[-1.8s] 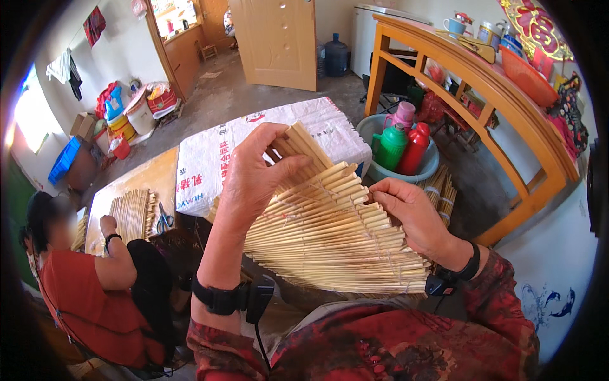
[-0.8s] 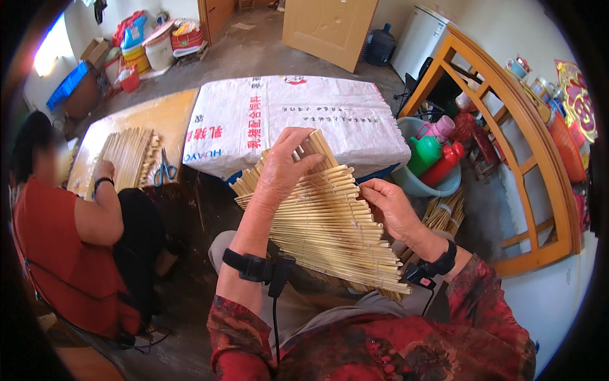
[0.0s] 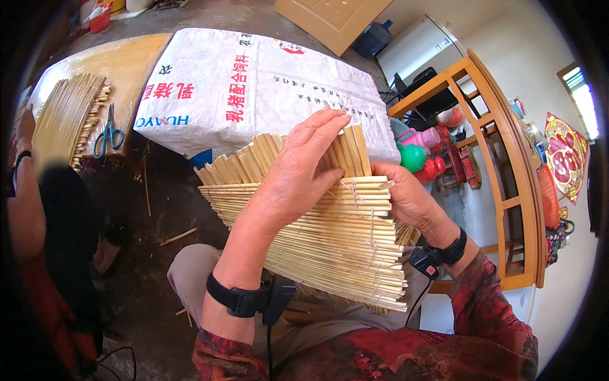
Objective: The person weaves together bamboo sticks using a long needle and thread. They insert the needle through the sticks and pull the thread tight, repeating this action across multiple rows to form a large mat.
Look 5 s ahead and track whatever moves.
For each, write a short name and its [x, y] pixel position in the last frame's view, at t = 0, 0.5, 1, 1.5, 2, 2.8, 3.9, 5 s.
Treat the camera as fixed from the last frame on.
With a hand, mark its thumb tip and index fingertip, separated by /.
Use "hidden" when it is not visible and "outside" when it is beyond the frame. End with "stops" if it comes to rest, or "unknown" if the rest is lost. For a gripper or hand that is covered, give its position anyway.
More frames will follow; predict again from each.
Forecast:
woven bamboo stick mat: [319, 227] [322, 220] [314, 230] [253, 253] [256, 252] [227, 247] [182, 310] [402, 222]
long needle with white thread: hidden hidden [332, 193] [257, 243] [311, 235] [261, 296] [273, 281] [473, 222]
left hand: [333, 176]/[348, 117] [329, 191]/[331, 117] [309, 189]/[284, 158] [224, 177]/[209, 152] [209, 192]/[213, 151] [165, 197]/[168, 177] [86, 291]/[68, 256] [387, 243]/[380, 200]
right hand: [366, 181]/[354, 177] [369, 169]/[361, 175] [342, 198]/[329, 201] [275, 239]/[259, 241] [323, 236]/[308, 242] [271, 309]/[260, 304] [285, 280]/[271, 285] [466, 245]/[474, 228]

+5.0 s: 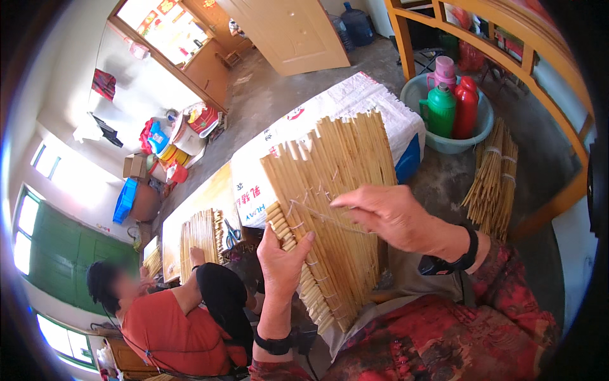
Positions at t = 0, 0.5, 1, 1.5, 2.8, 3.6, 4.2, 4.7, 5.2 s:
woven bamboo stick mat: [333, 214] [326, 191] [323, 196] [325, 193] [362, 192] [404, 203] [406, 196] stops
long needle with white thread: [328, 203] [300, 206] [304, 205] [307, 205] [356, 207] [450, 220] [447, 201] stops
left hand: [311, 234]/[294, 216] [313, 241]/[291, 220] [318, 243]/[295, 219] [322, 242]/[298, 217] [352, 242]/[336, 208] [430, 262]/[424, 209] [425, 237]/[423, 190] [423, 235]/[423, 188] [424, 232]/[421, 184]
right hand: [350, 217]/[340, 204] [316, 213]/[308, 204] [324, 213]/[315, 203] [330, 210]/[318, 202] [376, 211]/[364, 205] [452, 225]/[448, 218] [449, 205]/[448, 201] [445, 201]/[442, 197] [457, 201]/[453, 197]

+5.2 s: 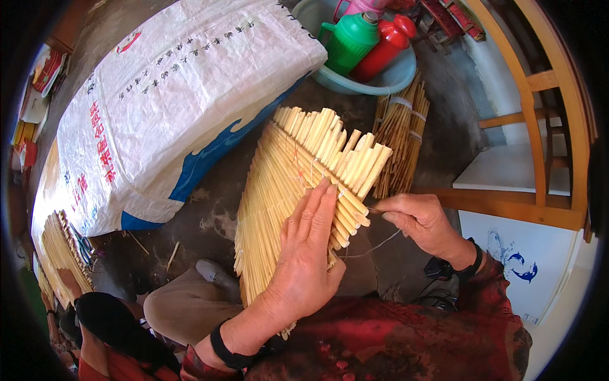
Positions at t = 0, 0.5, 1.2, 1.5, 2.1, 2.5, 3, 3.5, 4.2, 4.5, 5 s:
woven bamboo stick mat: [295, 195] [291, 191] [292, 186] [289, 188] [286, 187] [287, 186] [286, 190] [276, 180] [252, 331] [221, 342] [220, 337]
long needle with white thread: [371, 211] [365, 207] [361, 204] [359, 203] [364, 219] [364, 227] [370, 223] [351, 189] [243, 307] [245, 320] [248, 324]
left hand: [332, 258]/[329, 187] [324, 256]/[323, 185] [326, 257]/[320, 182] [324, 257]/[317, 181] [327, 260]/[320, 185] [324, 256]/[320, 183] [328, 249]/[324, 184] [312, 224]/[308, 167] [229, 343]/[241, 330] [235, 345]/[245, 338] [262, 352]/[263, 350]
right hand: [385, 218]/[377, 208] [379, 215]/[372, 205] [374, 214]/[368, 204] [371, 212]/[363, 201] [357, 210]/[349, 195] [362, 209]/[352, 195] [363, 195]/[354, 164] [343, 169]/[323, 169] [333, 258]/[318, 242] [260, 336]/[259, 327] [255, 343]/[269, 338]

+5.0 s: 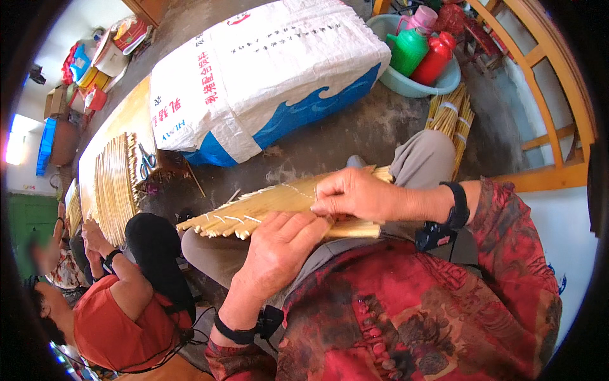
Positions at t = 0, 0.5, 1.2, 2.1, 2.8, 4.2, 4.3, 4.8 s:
woven bamboo stick mat: [284, 205] [284, 200] [281, 209] [290, 208] [276, 231] [263, 217] stops
long needle with white thread: [315, 195] [312, 188] [323, 199] outside [301, 194] [253, 159] [256, 159] [274, 157]
left hand: [314, 241]/[321, 225] [312, 231]/[321, 214] [318, 238]/[326, 222] [282, 232]/[290, 218] [290, 249]/[282, 225] [290, 257]/[282, 233] [292, 257]/[286, 236] [274, 264]/[276, 247]
right hand: [315, 218]/[327, 222] [309, 199]/[328, 205] [321, 209]/[338, 207] outside [307, 190]/[307, 196] [262, 162]/[256, 174] [265, 162]/[258, 174] [287, 160]/[284, 166]

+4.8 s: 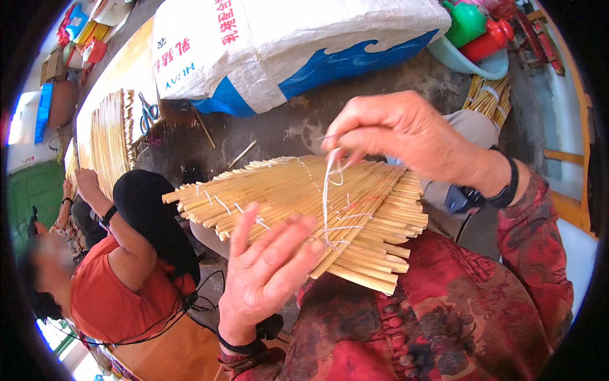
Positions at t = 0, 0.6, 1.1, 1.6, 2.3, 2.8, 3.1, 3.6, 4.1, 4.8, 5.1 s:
woven bamboo stick mat: [304, 205] [295, 220] [292, 221] [290, 220] [289, 219] [292, 220] [290, 219] [303, 198] [287, 189] [281, 197] [286, 195]
long needle with white thread: [328, 138] [337, 265] [332, 269] [332, 268] [330, 267] [339, 262] [340, 242] hidden hidden hidden hidden
left hand: [309, 261]/[316, 248] [292, 267]/[293, 264] [293, 271]/[295, 267] [293, 271]/[297, 266] [293, 271]/[295, 266] [295, 270]/[300, 262] [307, 247]/[304, 239] [306, 166]/[300, 143] [296, 159]/[288, 132] [295, 172]/[282, 155] [296, 165]/[285, 147]
right hand: [349, 147]/[340, 152] [366, 268]/[340, 261] [361, 266]/[334, 265] [364, 262]/[332, 264] [362, 263]/[333, 264] [374, 260]/[352, 255] [380, 246]/[361, 242] [366, 139]/[354, 135] [365, 123]/[347, 120] [367, 136]/[341, 147] [369, 137]/[348, 140]

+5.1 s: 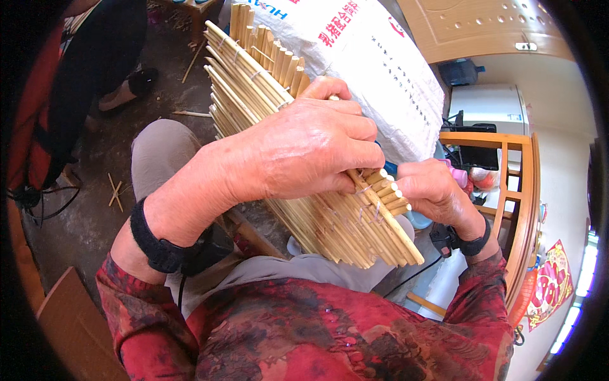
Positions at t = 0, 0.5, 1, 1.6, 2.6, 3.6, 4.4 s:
woven bamboo stick mat: [309, 195] [314, 192] [320, 199] [312, 202] [311, 203] [307, 208] [306, 209]
left hand: [343, 181]/[368, 166] [343, 184]/[366, 169] [343, 194]/[368, 182] [344, 188]/[366, 178] [341, 191]/[363, 183] stops
right hand: [394, 204]/[390, 196] [392, 206]/[389, 195] [397, 218]/[381, 210] [389, 216]/[381, 205] [387, 219]/[377, 209] [386, 220]/[385, 214] [398, 213]/[387, 207]

